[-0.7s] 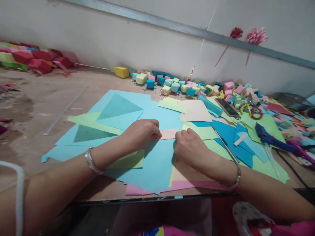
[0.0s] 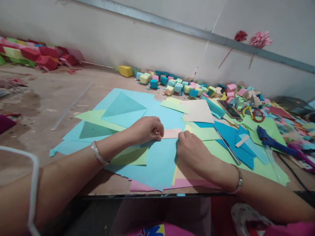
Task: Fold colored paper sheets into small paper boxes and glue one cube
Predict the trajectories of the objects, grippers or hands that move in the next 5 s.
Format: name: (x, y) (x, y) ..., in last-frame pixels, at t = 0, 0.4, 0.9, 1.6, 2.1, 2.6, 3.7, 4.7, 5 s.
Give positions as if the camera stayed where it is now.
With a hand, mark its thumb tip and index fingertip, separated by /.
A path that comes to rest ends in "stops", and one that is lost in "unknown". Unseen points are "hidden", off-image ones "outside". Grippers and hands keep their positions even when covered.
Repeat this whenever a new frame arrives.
peach folded paper: (170, 134) (169, 134) (171, 136) (169, 128) (172, 125) (167, 125) (163, 128) (167, 130) (168, 131)
left hand: (160, 138)/(161, 138) (152, 141)/(153, 148) (151, 147)/(153, 152) (157, 124)/(159, 127) (162, 128)/(168, 120) (161, 118)/(161, 123) (152, 121)/(154, 123) (164, 137)/(162, 127) (162, 133)/(159, 123)
right hand: (183, 147)/(180, 151) (182, 141)/(181, 145) (189, 136)/(187, 140) (184, 126)/(180, 130) (180, 122)/(178, 127) (180, 127)/(178, 113) (173, 136)/(173, 135) (181, 131)/(176, 126) (187, 133)/(187, 136)

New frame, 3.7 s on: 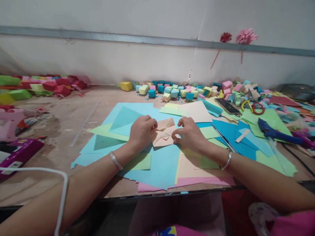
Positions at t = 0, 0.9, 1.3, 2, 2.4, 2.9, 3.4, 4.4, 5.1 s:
peach folded paper: (164, 132) (167, 134) (169, 135) (167, 136) (171, 132) (169, 129) (169, 129) (167, 130) (163, 130)
left hand: (152, 128)/(155, 129) (165, 141)/(163, 132) (163, 137)/(160, 129) (160, 152)/(149, 143) (167, 146)/(163, 145) (163, 137)/(160, 141) (161, 133)/(160, 133) (154, 136)/(151, 133) (155, 136)/(148, 136)
right hand: (173, 139)/(174, 138) (180, 133)/(176, 129) (186, 135)/(187, 138) (189, 137)/(187, 140) (189, 135)/(187, 138) (187, 132)/(184, 132) (181, 131)/(186, 135) (187, 133)/(186, 133) (176, 138)/(175, 140)

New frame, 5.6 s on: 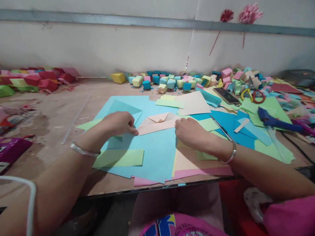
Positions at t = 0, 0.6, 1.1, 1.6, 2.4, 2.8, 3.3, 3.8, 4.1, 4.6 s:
peach folded paper: (158, 123) (169, 128) (163, 137) (154, 145) (166, 132) (167, 132) (167, 132) (163, 133) (163, 133) (166, 131)
left hand: (137, 132)/(130, 131) (150, 124)/(153, 128) (149, 122)/(155, 124) (160, 127)/(164, 124) (162, 136)/(151, 141) (161, 137)/(152, 140) (158, 139)/(149, 139) (145, 145)/(140, 140) (146, 143)/(143, 134) (157, 145)/(155, 136)
right hand: (182, 131)/(181, 135) (183, 105)/(181, 108) (175, 121)/(167, 117) (168, 141)/(169, 143) (177, 133)/(179, 133) (177, 137)/(181, 132) (191, 133)/(190, 135) (191, 133)/(190, 137) (190, 133)/(190, 136) (182, 126)/(183, 128)

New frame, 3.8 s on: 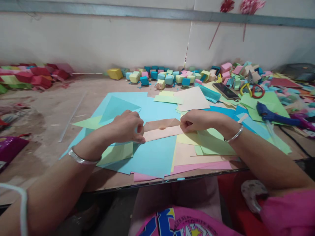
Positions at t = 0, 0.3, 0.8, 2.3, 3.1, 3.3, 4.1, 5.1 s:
peach folded paper: (162, 129) (162, 129) (164, 127) (151, 115) (166, 124) (167, 124) (166, 133) (168, 140)
left hand: (143, 141)/(138, 137) (145, 140)/(142, 131) (156, 141)/(153, 132) (164, 132)/(164, 105) (163, 132)/(173, 124) (162, 124)/(170, 117) (162, 123)/(172, 118) unknown
right hand: (190, 129)/(189, 132) (189, 129)/(188, 132) (181, 122)/(182, 124) (164, 130)/(158, 121) (175, 119)/(177, 117) (175, 117)/(180, 120) (170, 123)/(169, 125) (169, 122)/(169, 119)

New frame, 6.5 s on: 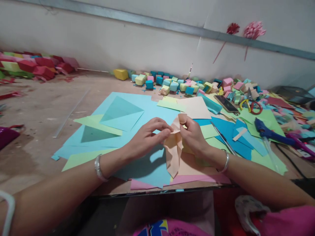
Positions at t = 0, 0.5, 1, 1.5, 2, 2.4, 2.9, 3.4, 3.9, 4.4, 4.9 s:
peach folded paper: (174, 144) (171, 141) (164, 145) (165, 142) (173, 146) (174, 151) (174, 156) (168, 158) (170, 157) (170, 157) (169, 160)
left hand: (172, 131)/(173, 134) (167, 125)/(168, 125) (169, 128)/(164, 131) (168, 125)/(162, 130) (170, 133)/(168, 131) (171, 130)/(171, 132) (172, 143)/(170, 135) (165, 142)/(169, 134) (163, 143)/(166, 144) (164, 143)/(168, 143) (163, 143)/(168, 141)
right hand: (178, 125)/(176, 127) (177, 123)/(175, 124) (171, 130)/(169, 125) (170, 135)/(172, 118) (175, 131)/(173, 128) (177, 131)/(171, 131) (173, 139)/(171, 137) (171, 144)/(171, 144) (177, 142)/(171, 140) (176, 141)/(173, 142) (176, 141)/(176, 142)

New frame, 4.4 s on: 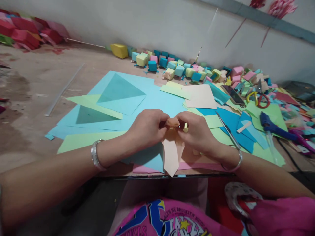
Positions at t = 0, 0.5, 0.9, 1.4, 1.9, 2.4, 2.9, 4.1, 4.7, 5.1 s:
peach folded paper: (173, 144) (171, 146) (174, 146) (174, 149) (176, 151) (170, 153) (169, 151) (170, 141) (169, 139) (170, 147)
left hand: (167, 129)/(171, 130) (166, 129)/(172, 128) (164, 129)/(167, 129) (165, 128)/(171, 130) (169, 130)/(169, 132) (169, 132)/(170, 132) (168, 131)/(170, 130) (176, 109)/(185, 127) (173, 114)/(182, 125) (180, 115)/(187, 136)
right hand: (180, 129)/(177, 129) (180, 128)/(180, 129) (184, 130)/(178, 130) (182, 129)/(181, 132) (179, 134)/(178, 137) (178, 132)/(180, 136) (177, 129)/(180, 135) (178, 127)/(178, 127) (179, 126)/(180, 130) (178, 124)/(175, 127)

